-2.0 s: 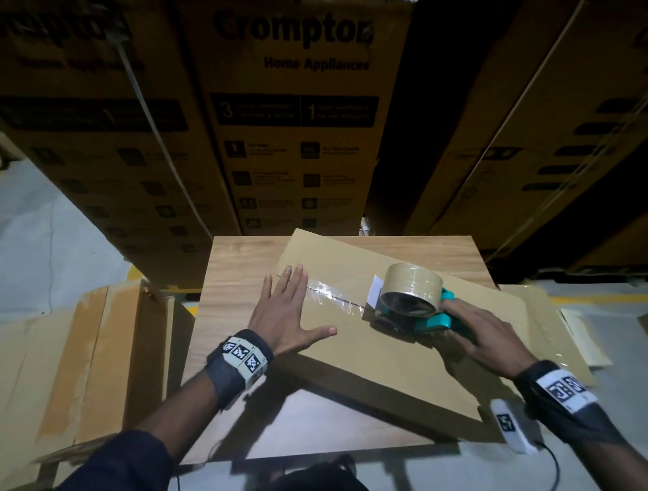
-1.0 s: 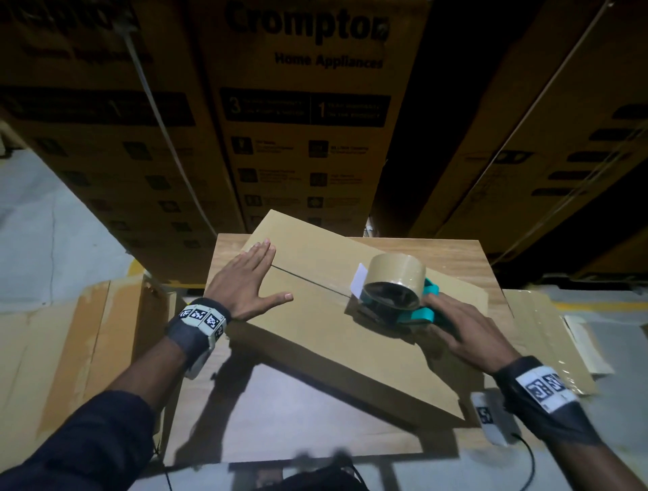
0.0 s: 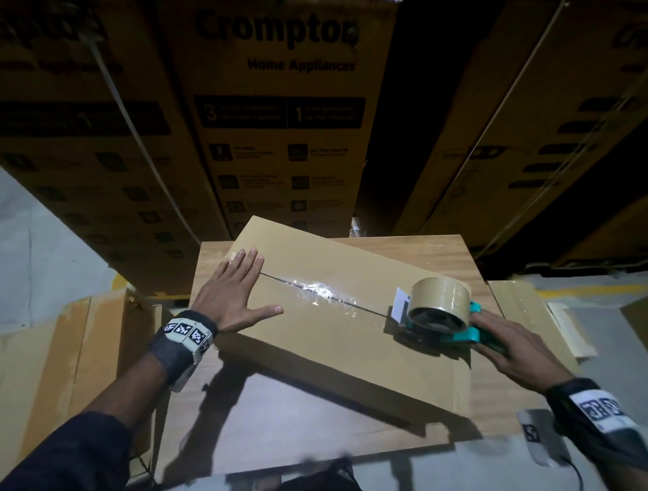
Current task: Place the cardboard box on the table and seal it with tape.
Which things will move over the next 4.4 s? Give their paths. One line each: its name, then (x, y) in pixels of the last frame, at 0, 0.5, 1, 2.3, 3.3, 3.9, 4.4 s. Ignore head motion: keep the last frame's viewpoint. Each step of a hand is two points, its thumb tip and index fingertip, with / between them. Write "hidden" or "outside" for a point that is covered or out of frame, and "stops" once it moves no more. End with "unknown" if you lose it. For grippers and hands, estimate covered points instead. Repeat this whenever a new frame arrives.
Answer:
plain brown cardboard box: (339, 320) (335, 321) (308, 310) (280, 306) (278, 302) (255, 289) (259, 287)
teal tape dispenser with tape roll: (439, 318) (440, 320) (412, 314) (448, 331) (436, 337) (399, 319) (492, 358)
left hand: (280, 307)/(261, 256) (392, 378)/(374, 305) (364, 345)/(351, 293) (314, 333)/(314, 285) (418, 398)/(392, 342) (359, 362)/(358, 316) (360, 359)/(360, 303)
right hand: (476, 354)/(461, 322) (475, 353)/(462, 324) (437, 346)/(427, 325) (478, 373)/(467, 342) (464, 373)/(454, 349) (423, 358)/(416, 336) (523, 405)/(516, 378)

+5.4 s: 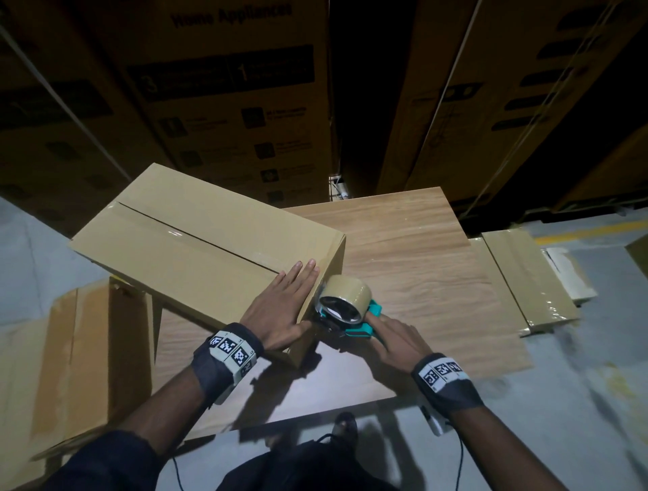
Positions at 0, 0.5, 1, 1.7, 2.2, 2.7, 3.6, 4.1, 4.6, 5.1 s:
plain brown cardboard box: (214, 259) (259, 245) (290, 233) (283, 226) stops
teal tape dispenser with tape roll: (346, 310) (381, 352) (405, 332) (388, 332) (388, 332) (398, 336) (397, 302) (337, 272) (262, 296) (257, 295)
left hand: (316, 323)/(316, 267) (300, 331)/(331, 281) (257, 333)/(295, 292) (276, 323)/(280, 277) (273, 321)/(275, 265) (281, 320)/(273, 264) (247, 322)/(264, 281) (252, 313)/(249, 270) (183, 271)/(241, 300) (228, 317)/(245, 316)
right hand: (371, 338)/(359, 313) (393, 382)/(387, 362) (385, 346)/(403, 339) (293, 325)/(304, 289) (302, 316)/(303, 281) (398, 345)/(424, 351) (386, 323)/(404, 307) (339, 319)/(354, 277) (300, 344)/(289, 321) (288, 347)/(282, 324)

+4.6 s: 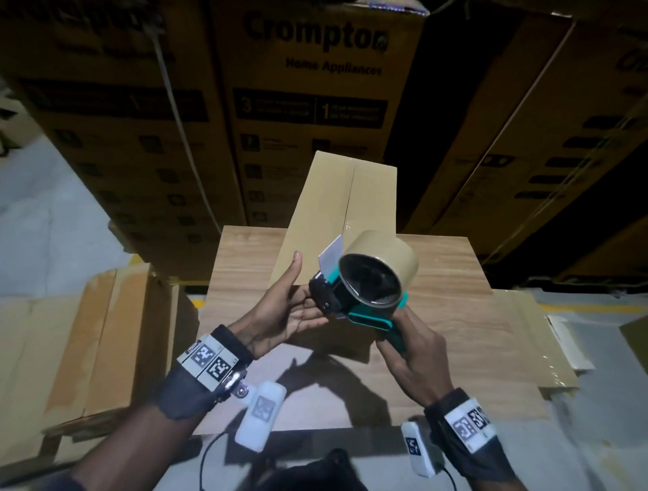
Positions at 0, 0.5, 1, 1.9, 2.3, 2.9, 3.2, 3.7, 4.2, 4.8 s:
left hand: (297, 258)/(334, 294) (308, 311)/(318, 313) (296, 307)/(298, 312) (253, 279)/(248, 289) (257, 280)/(252, 289) (266, 290)/(263, 299) (265, 293)/(249, 300) (280, 322)/(262, 283) (287, 327)/(295, 285) (290, 329)/(316, 298)
right hand: (381, 342)/(380, 318) (370, 342)/(375, 319) (364, 340)/(372, 320) (382, 318)/(379, 287) (383, 317)/(382, 301) (379, 319)/(377, 299) (383, 322)/(376, 298) (382, 320)/(380, 300) (382, 320)/(380, 299) (386, 322)/(382, 303)

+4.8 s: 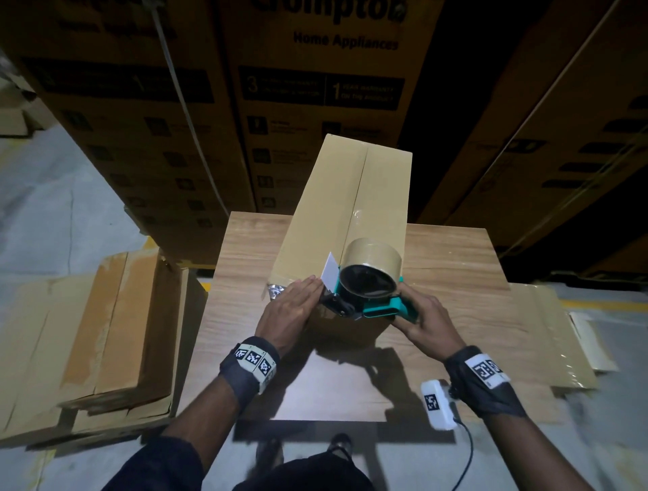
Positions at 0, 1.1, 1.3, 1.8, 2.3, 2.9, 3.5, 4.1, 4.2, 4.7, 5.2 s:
teal tape dispenser with tape roll: (367, 286) (455, 300) (459, 300) (491, 299) (530, 317) (472, 323) (454, 361) (460, 361) (456, 365) (449, 372) (449, 372)
left hand: (290, 322)/(317, 290) (329, 319)/(337, 290) (354, 331)/(364, 299) (331, 330)/(370, 301) (336, 334)/(370, 302) (336, 336)/(370, 303) (333, 336)/(370, 302) (382, 327)/(391, 287) (376, 319)/(369, 276) (278, 280)/(274, 259) (269, 280)/(278, 266)
right hand: (389, 320)/(385, 300) (456, 344)/(451, 323) (454, 345)/(449, 320) (473, 349)/(467, 324) (521, 371)/(516, 347) (447, 373)/(437, 354) (454, 411)/(431, 377) (429, 389)/(430, 377) (425, 389)/(432, 381) (437, 317)/(440, 312) (422, 308)/(403, 304)

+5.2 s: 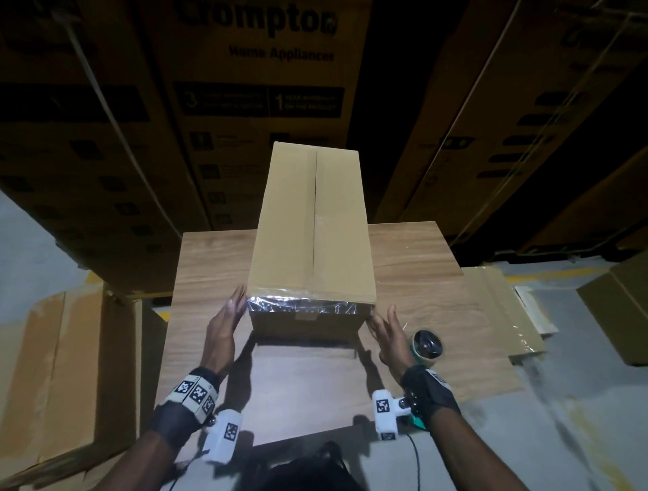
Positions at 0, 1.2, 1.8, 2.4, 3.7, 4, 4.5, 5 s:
left hand: (232, 300)/(241, 284) (261, 313)/(252, 299) (264, 317)/(259, 296) (315, 303)/(314, 298) (272, 308)/(267, 296) (267, 309)/(265, 295) (309, 316)/(280, 276) (298, 329)/(293, 275)
right hand: (388, 304)/(370, 303) (363, 318)/(367, 288) (370, 319)/(371, 285) (319, 298)/(321, 293) (355, 314)/(361, 300) (365, 315)/(363, 302) (360, 315)/(363, 301) (338, 321)/(359, 301)

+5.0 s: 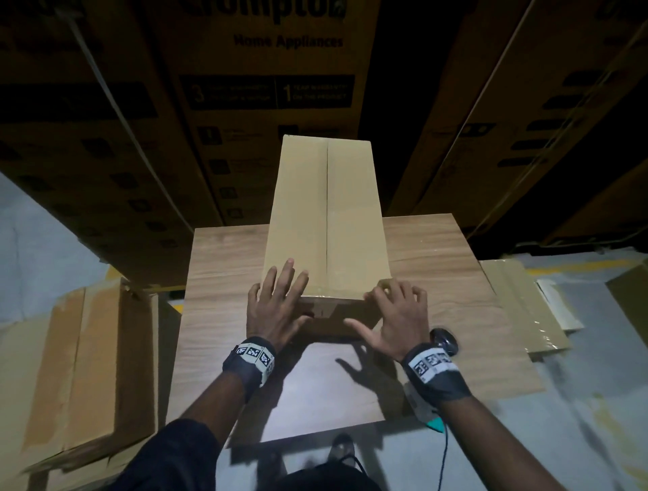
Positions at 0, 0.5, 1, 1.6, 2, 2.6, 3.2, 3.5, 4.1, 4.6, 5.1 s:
plain brown cardboard box: (327, 234) (327, 234) (327, 234) (311, 245) (276, 269) (283, 258) (327, 250) (323, 250) (313, 249) (331, 231) (339, 234)
left hand: (307, 328)/(302, 273) (305, 322)/(300, 275) (312, 313)/(287, 266) (271, 294)/(258, 287) (323, 330)/(317, 340) (218, 300)/(206, 248) (315, 345)/(304, 290) (258, 325)/(247, 275) (303, 370)/(297, 316) (369, 360)/(378, 297) (375, 361)/(387, 299)
right hand: (348, 320)/(370, 300) (326, 318)/(337, 280) (349, 307)/(385, 269) (361, 285)/(369, 265) (381, 251)/(379, 229) (334, 332)/(317, 286) (404, 260)/(408, 235) (344, 288)/(367, 254) (345, 260)/(368, 236) (410, 300)/(413, 295) (410, 382)/(436, 379)

